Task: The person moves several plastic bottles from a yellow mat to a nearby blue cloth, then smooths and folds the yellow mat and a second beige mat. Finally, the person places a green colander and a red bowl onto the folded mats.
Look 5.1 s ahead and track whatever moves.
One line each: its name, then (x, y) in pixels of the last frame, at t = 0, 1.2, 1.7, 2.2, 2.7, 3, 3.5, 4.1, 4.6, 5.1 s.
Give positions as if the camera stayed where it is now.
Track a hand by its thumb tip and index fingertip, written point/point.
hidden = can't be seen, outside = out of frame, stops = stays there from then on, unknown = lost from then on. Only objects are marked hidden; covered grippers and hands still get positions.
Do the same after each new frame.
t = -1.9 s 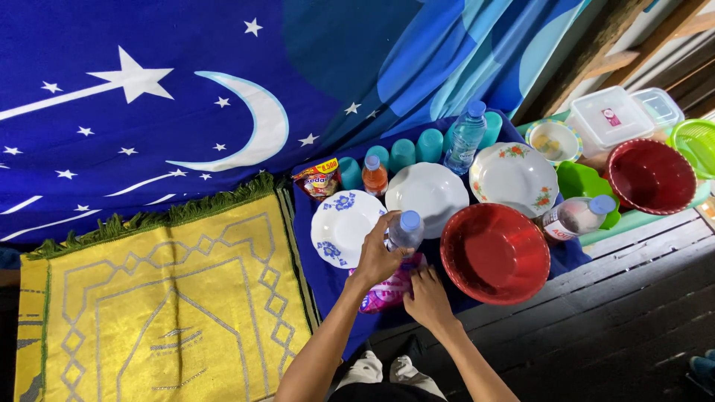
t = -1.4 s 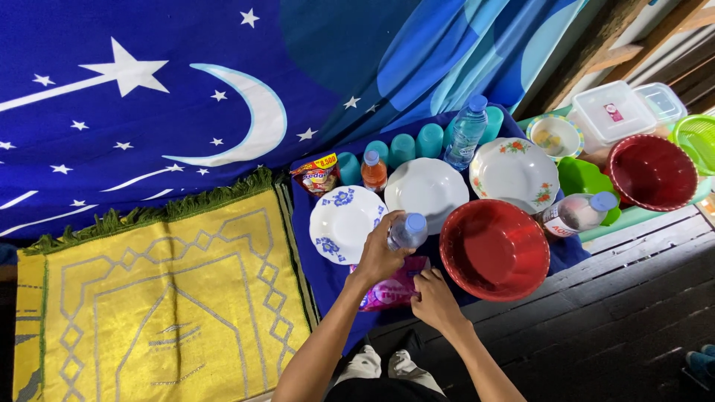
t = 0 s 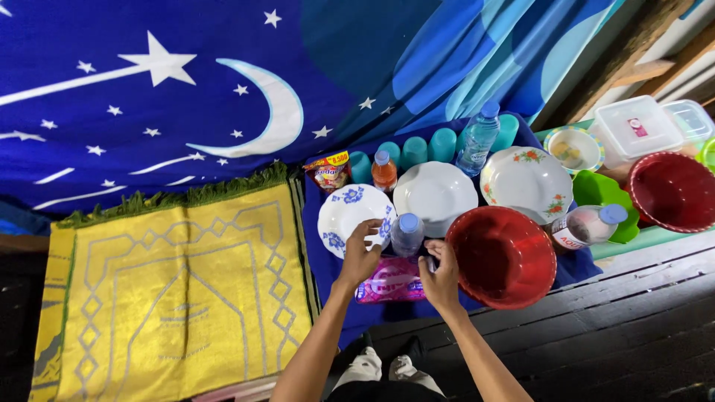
left hand: (377, 246)/(380, 222) (300, 316)/(294, 300) (235, 364)/(229, 350) (214, 348)/(197, 329) (206, 305)/(195, 285) (182, 280)/(173, 259) (164, 263)/(159, 241) (164, 260)/(158, 238) (169, 259)/(170, 239) (177, 269)/(176, 247)
right hand: (421, 257)/(429, 243) (357, 311)/(364, 292) (275, 345)/(275, 317) (251, 331)/(250, 307) (232, 289)/(234, 268) (201, 269)/(202, 248) (203, 231)/(209, 207) (174, 258)/(175, 232) (185, 277)/(187, 248) (193, 285)/(193, 257)

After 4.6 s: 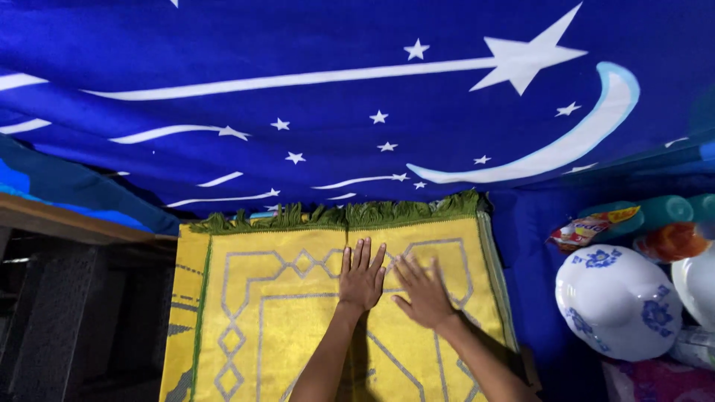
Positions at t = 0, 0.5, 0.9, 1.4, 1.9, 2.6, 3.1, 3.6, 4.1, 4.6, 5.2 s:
left hand: (382, 270)/(381, 245) (388, 282)/(387, 256) (391, 284)/(387, 257) (393, 293)/(388, 265) (396, 314)/(386, 285) (410, 365)/(398, 335) (411, 388)/(400, 358) outside/(398, 371) outside/(314, 395) outside/(222, 401) outside/(246, 390)
right hand: (396, 294)/(400, 260) (403, 306)/(405, 271) (401, 307)/(406, 274) (411, 314)/(417, 280) (414, 324)/(419, 292) (434, 384)/(446, 345) outside/(435, 391) (453, 397)/(468, 369) (400, 391)/(416, 364) outside outside

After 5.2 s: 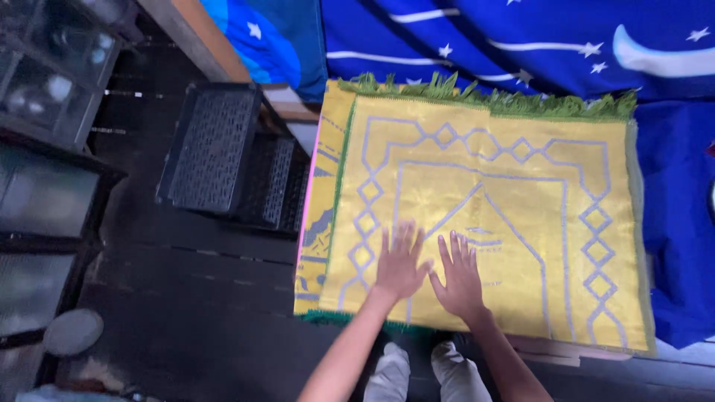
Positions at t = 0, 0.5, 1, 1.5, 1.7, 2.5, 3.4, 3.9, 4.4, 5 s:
left hand: (427, 266)/(417, 232) (424, 240)/(421, 209) (423, 180)/(416, 150) (416, 134)/(402, 110) (434, 115)/(413, 95) (424, 100)/(413, 72) (414, 84)/(405, 59) (389, 97)/(368, 69) (398, 124)/(378, 100) (419, 170)/(401, 141)
right hand: (429, 273)/(441, 238) (436, 247)/(449, 213) (464, 191)/(470, 160) (466, 147)/(471, 119) (466, 137)/(472, 108) (469, 111)/(481, 79) (461, 108)/(476, 76) (462, 106)/(476, 75) (463, 171)/(477, 142) (443, 183)/(460, 155)

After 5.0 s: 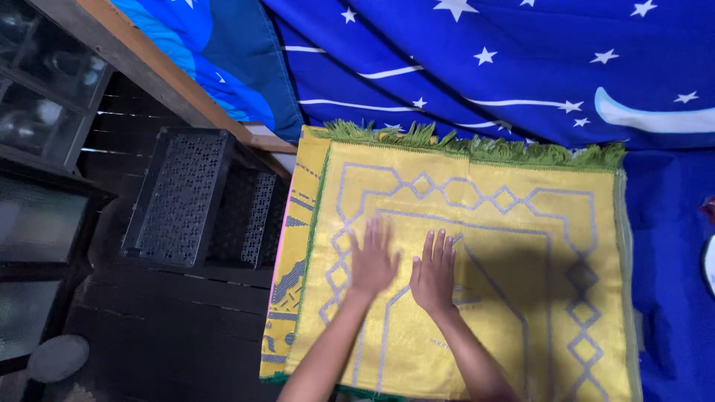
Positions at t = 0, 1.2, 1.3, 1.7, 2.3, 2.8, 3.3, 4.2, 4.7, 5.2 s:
yellow prayer mat with olive-green fringe: (464, 277) (464, 277) (464, 277) (464, 277) (456, 275) (457, 268) (500, 275) (520, 277) (529, 286) (530, 290)
left hand: (392, 246)/(375, 216) (339, 314)/(328, 284) (351, 354)/(350, 312) (313, 338)/(298, 303) (321, 340)/(323, 312) (348, 324)/(345, 291) (511, 341)/(507, 302) (534, 316)/(516, 280) (536, 334)/(524, 300) (524, 329)/(513, 293)
right hand: (415, 259)/(432, 233) (382, 326)/(398, 299) (380, 327)/(397, 300) (382, 341)/(400, 314) (383, 370)/(403, 340) (430, 374)/(449, 343) (467, 363)/(471, 329) (610, 316)/(605, 305) (630, 329)/(627, 320) (620, 317)/(633, 313)

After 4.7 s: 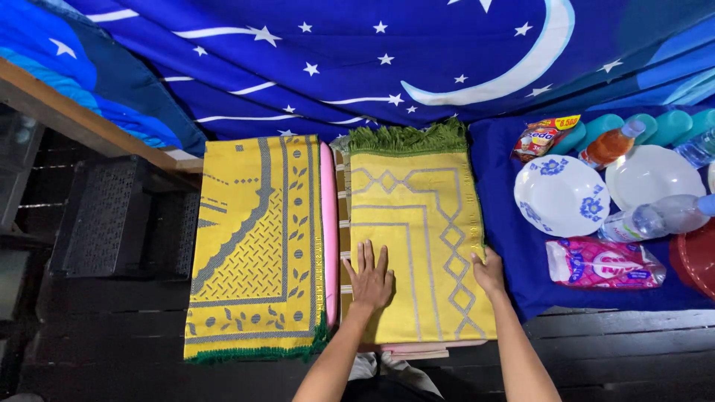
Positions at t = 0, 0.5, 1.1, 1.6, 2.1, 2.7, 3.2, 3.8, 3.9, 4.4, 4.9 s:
left hand: (390, 271)/(381, 247) (382, 269)/(374, 243) (383, 238)/(369, 214) (369, 171)/(353, 152) (383, 181)/(372, 164) (393, 241)/(377, 219) (391, 298)/(376, 272) (354, 253)/(337, 238) (352, 243)/(337, 232) (357, 211)/(346, 212) (351, 213)/(342, 208)
right hand: (472, 253)/(473, 247) (467, 245)/(480, 241) (430, 249)/(445, 226) (404, 170)/(418, 146) (411, 182)/(419, 160) (427, 231)/(439, 207) (419, 286)/(431, 261) (428, 264)/(458, 242) (432, 253)/(462, 232) (446, 223)/(477, 212) (449, 213)/(470, 198)

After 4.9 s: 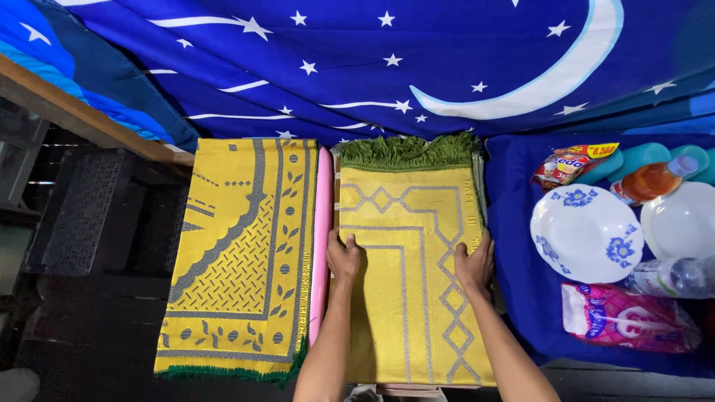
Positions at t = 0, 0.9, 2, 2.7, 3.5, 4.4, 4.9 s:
yellow prayer mat with olive-green fringe: (411, 266) (411, 264) (412, 261) (401, 259) (286, 261) (249, 266) (247, 275)
left hand: (350, 234)/(340, 227) (350, 213)/(341, 210) (355, 224)/(340, 224) (346, 228)/(335, 217) (214, 225)/(208, 206) (180, 235)/(178, 221) (179, 225)/(173, 212)
right hand: (462, 243)/(489, 227) (465, 215)/(481, 199) (453, 223)/(471, 202) (442, 235)/(461, 213) (330, 253)/(360, 235) (292, 245)/(314, 244) (294, 242)/(307, 232)

